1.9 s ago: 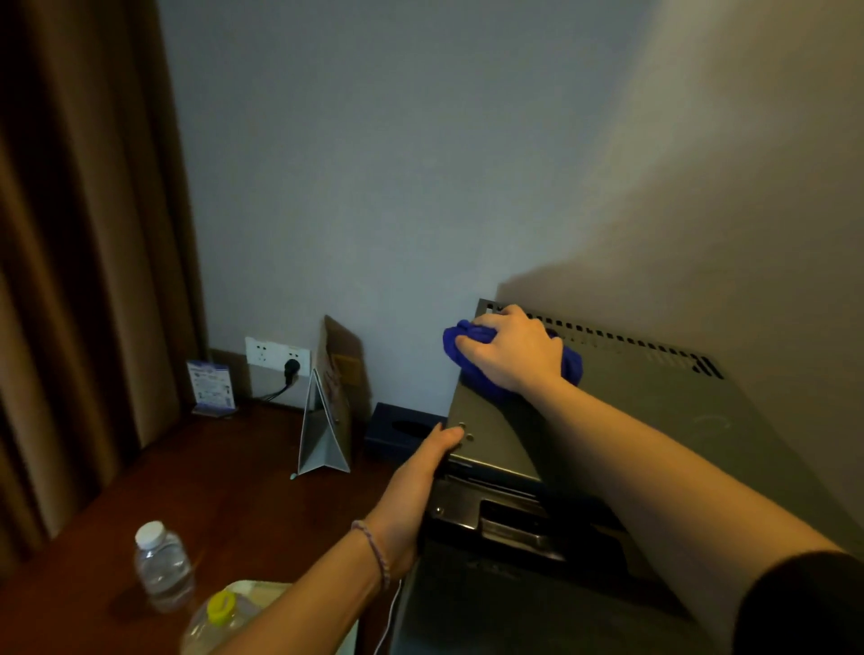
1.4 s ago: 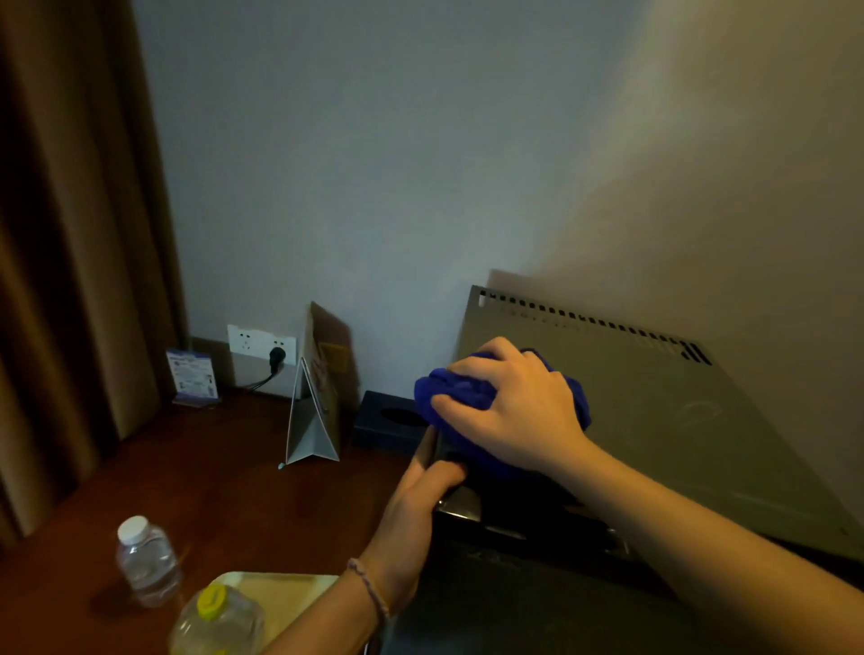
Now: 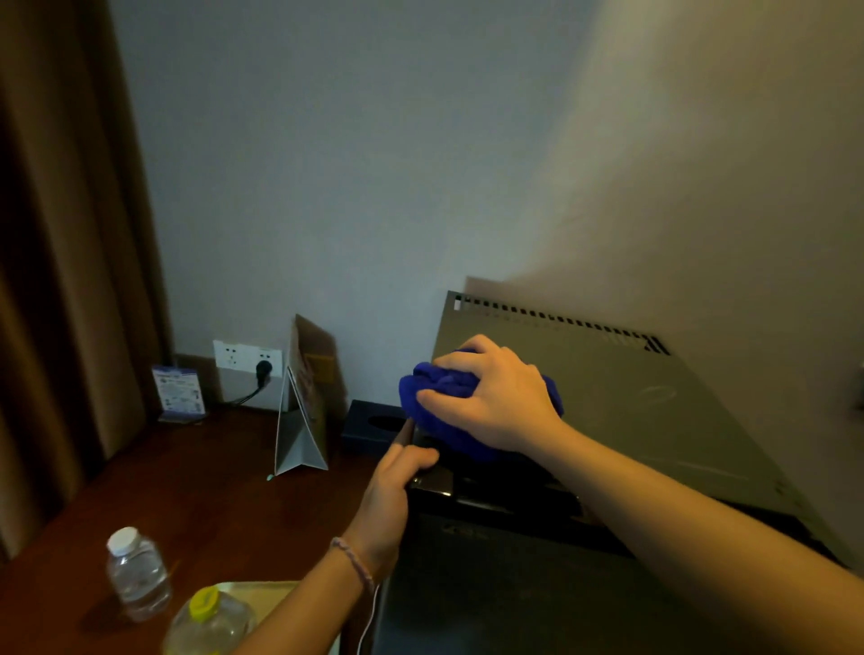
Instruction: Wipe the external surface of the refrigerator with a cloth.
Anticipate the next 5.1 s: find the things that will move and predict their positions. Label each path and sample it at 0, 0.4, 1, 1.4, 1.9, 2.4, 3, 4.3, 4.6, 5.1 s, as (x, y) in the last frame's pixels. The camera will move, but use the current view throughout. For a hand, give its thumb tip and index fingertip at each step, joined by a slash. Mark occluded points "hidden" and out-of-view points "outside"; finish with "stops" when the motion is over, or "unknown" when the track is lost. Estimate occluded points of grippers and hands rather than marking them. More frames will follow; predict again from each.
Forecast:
blue cloth: (466, 402) (469, 335) (497, 322) (576, 409) (619, 429) (566, 333) (564, 328) (649, 364) (628, 332) (644, 350)
left hand: (441, 459)/(439, 423) (447, 422)/(444, 415) (466, 351)/(440, 353) (482, 361)/(452, 331) (504, 379)/(489, 345) (523, 348)/(498, 323) (525, 340)/(501, 315) (585, 349)/(563, 326) (589, 343)/(565, 320) (589, 343)/(568, 320)
right hand: (420, 387)/(425, 366) (437, 321)/(438, 314) (476, 308)/(473, 307) (541, 405)/(530, 384) (584, 414)/(570, 390) (539, 316)/(536, 307) (542, 312)/(537, 305) (622, 344)/(619, 332) (605, 317)/(601, 308) (621, 335)/(614, 329)

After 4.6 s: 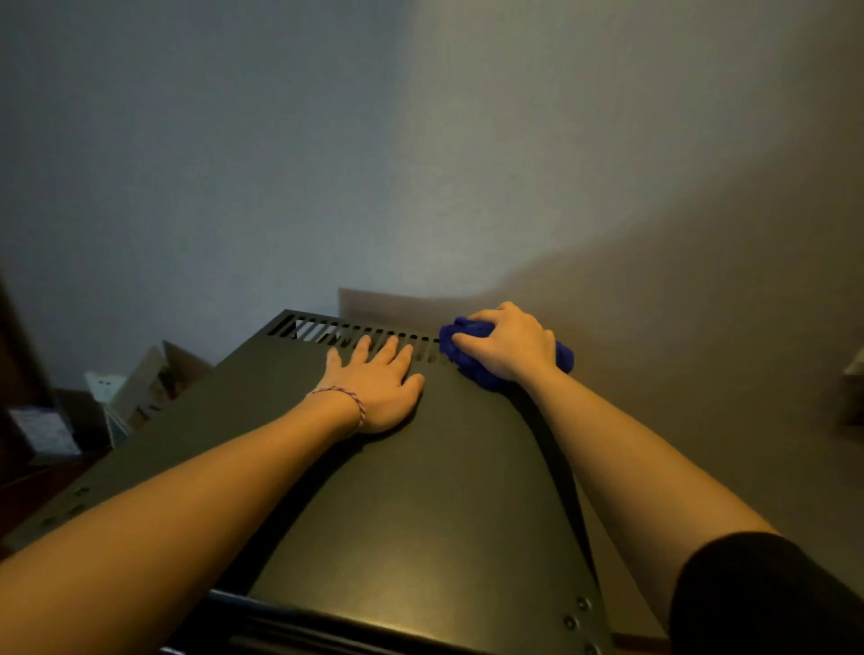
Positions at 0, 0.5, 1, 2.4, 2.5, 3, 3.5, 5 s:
blue cloth: (491, 351) (495, 378) (484, 392) (550, 520) (559, 569) (558, 446) (556, 391) outside
left hand: (421, 371)/(409, 340) (421, 371)/(412, 340) (394, 367)/(366, 339) (398, 384)/(361, 342) (402, 395)/(371, 354) (524, 475)/(490, 409) (551, 490)/(506, 414) (590, 478)/(552, 417)
right hand: (456, 334)/(464, 321) (456, 360)/(463, 350) (439, 372)/(448, 357) (524, 496)/(521, 455) (533, 551)/(528, 496) (552, 412)/(556, 401) (556, 361)/(555, 347) outside/(637, 642)

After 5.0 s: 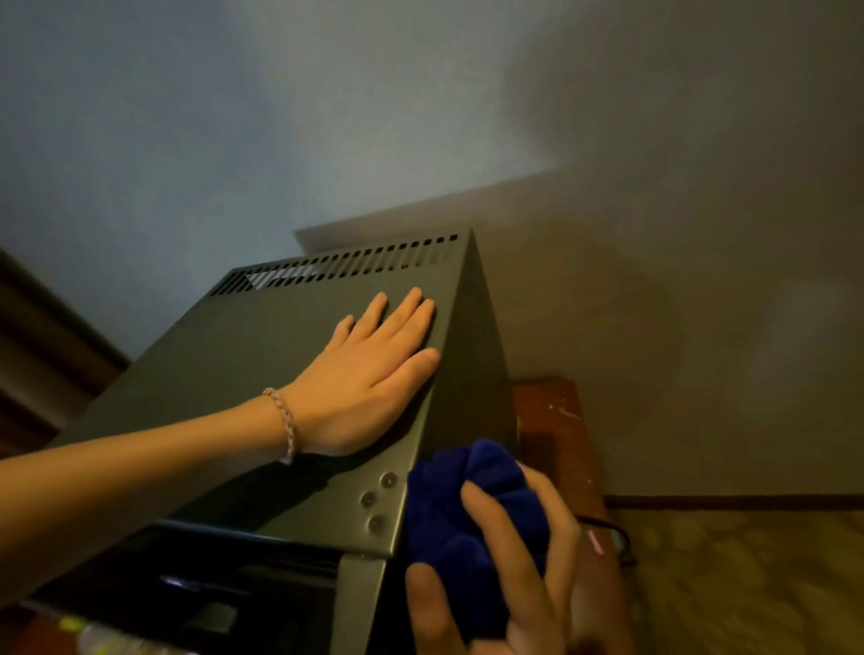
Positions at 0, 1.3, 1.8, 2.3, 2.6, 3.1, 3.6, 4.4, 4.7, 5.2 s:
blue cloth: (475, 532) (492, 503) (491, 363) (504, 317) (509, 472) (512, 543) (514, 358) (525, 565) (505, 529) (513, 352)
left hand: (437, 351)/(434, 296) (438, 346)/(428, 295) (435, 348)/(426, 295) (439, 344)/(428, 293) (444, 348)/(432, 296) (449, 357)/(432, 294) (469, 358)/(455, 292) (478, 401)/(445, 295) (466, 398)/(446, 295) (467, 400)/(447, 297)
right hand: (401, 579)/(425, 508) (456, 512)/(474, 476) (474, 355)/(483, 335) (492, 305)/(496, 301) (488, 473)/(499, 449) (481, 546)/(487, 517) (508, 352)/(510, 344) (499, 570)/(512, 545) (478, 533)/(486, 501) (500, 344)/(504, 334)

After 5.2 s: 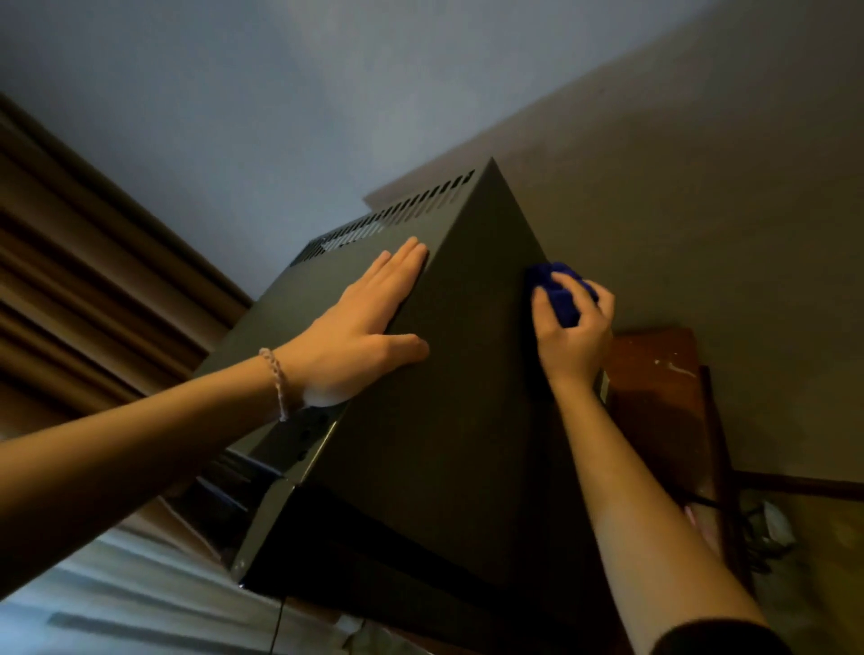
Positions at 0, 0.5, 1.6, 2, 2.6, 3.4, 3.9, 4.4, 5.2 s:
blue cloth: (559, 297) (585, 378) (527, 301) (599, 338) (577, 500) (598, 397) (556, 554) (537, 374) (567, 417)
left hand: (432, 348)/(430, 242) (430, 345)/(432, 240) (423, 341)/(429, 243) (426, 345)/(438, 243) (427, 353)/(440, 247) (421, 343)/(437, 244) (422, 348)/(439, 248) (418, 337)/(435, 247) (418, 337)/(438, 244)
right hand: (539, 289)/(551, 277) (568, 375)/(581, 365) (504, 304)/(517, 284) (594, 334)/(601, 330) (561, 495)/(572, 479) (592, 390)/(600, 382) (525, 546)/(540, 530) (516, 376)/(527, 354) (549, 410)/(562, 397)

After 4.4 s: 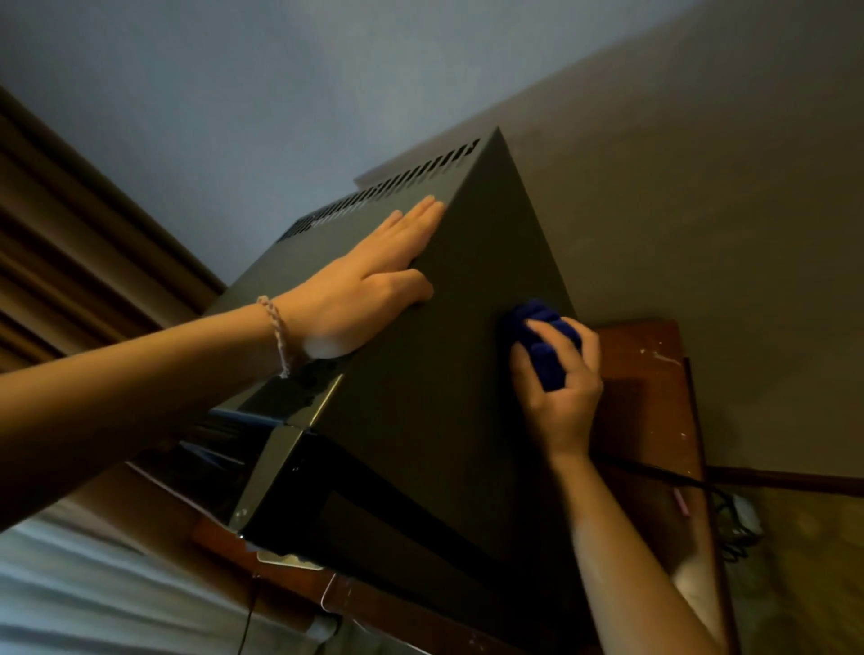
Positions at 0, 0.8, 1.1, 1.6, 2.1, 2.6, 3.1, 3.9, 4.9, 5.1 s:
blue cloth: (540, 344) (565, 393) (553, 420) (195, 561) (47, 459) (93, 416) (101, 426) (95, 432) (128, 479) (124, 461)
left hand: (430, 288)/(445, 202) (431, 286)/(449, 198) (435, 279)/(443, 199) (208, 395)/(258, 331) (118, 370)/(159, 342) (140, 375)/(171, 356) (141, 378)/(174, 367) (128, 376)/(171, 356) (90, 439)/(157, 349) (130, 518)/(193, 368)
right hand: (519, 346)/(529, 326) (548, 386)/(559, 375) (539, 415)/(553, 402) (153, 508)/(194, 448) (33, 472)/(68, 410) (76, 456)/(99, 431) (79, 461)/(110, 432) (84, 455)/(110, 438) (126, 490)/(156, 461) (109, 489)/(143, 441)

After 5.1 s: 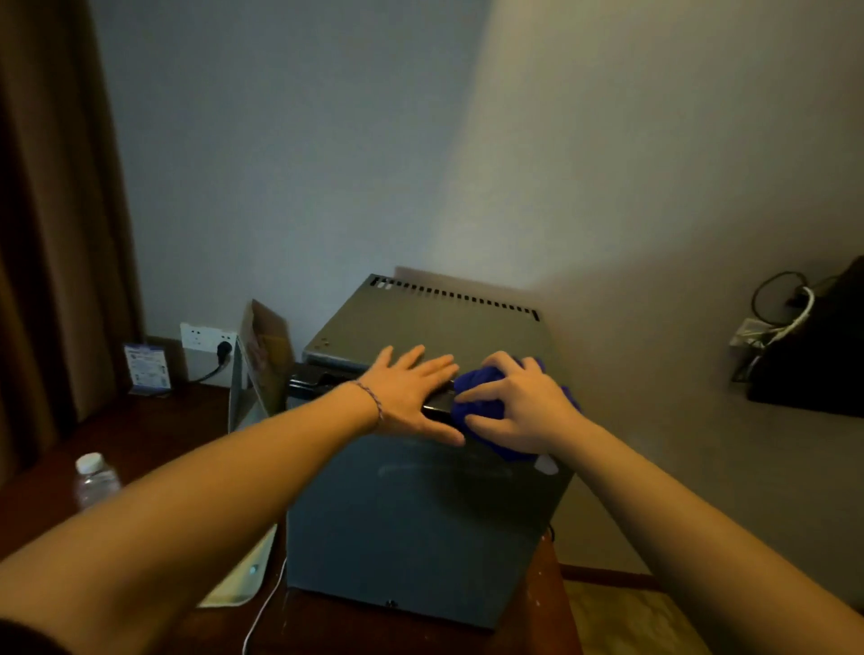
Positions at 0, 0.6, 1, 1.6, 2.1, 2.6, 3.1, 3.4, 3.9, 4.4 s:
blue cloth: (497, 404) (565, 416) (549, 413) (577, 421) (562, 416) (545, 417) (504, 436) (501, 462) (468, 486) (403, 451)
left hand: (463, 440)/(459, 366) (480, 429)/(472, 364) (484, 432)/(470, 365) (483, 430)/(468, 366) (409, 407)/(413, 354) (364, 407)/(357, 344) (347, 409)/(315, 373) (335, 414)/(307, 369) (305, 464)/(305, 456) (298, 466)/(301, 468)
right hand: (466, 418)/(455, 398) (532, 436)/(524, 426) (506, 431)/(500, 422) (536, 434)/(528, 416) (501, 422)/(498, 405) (497, 419)/(499, 404) (461, 432)/(469, 409) (453, 454)/(462, 432) (419, 473)/(433, 456) (336, 461)/(361, 423)

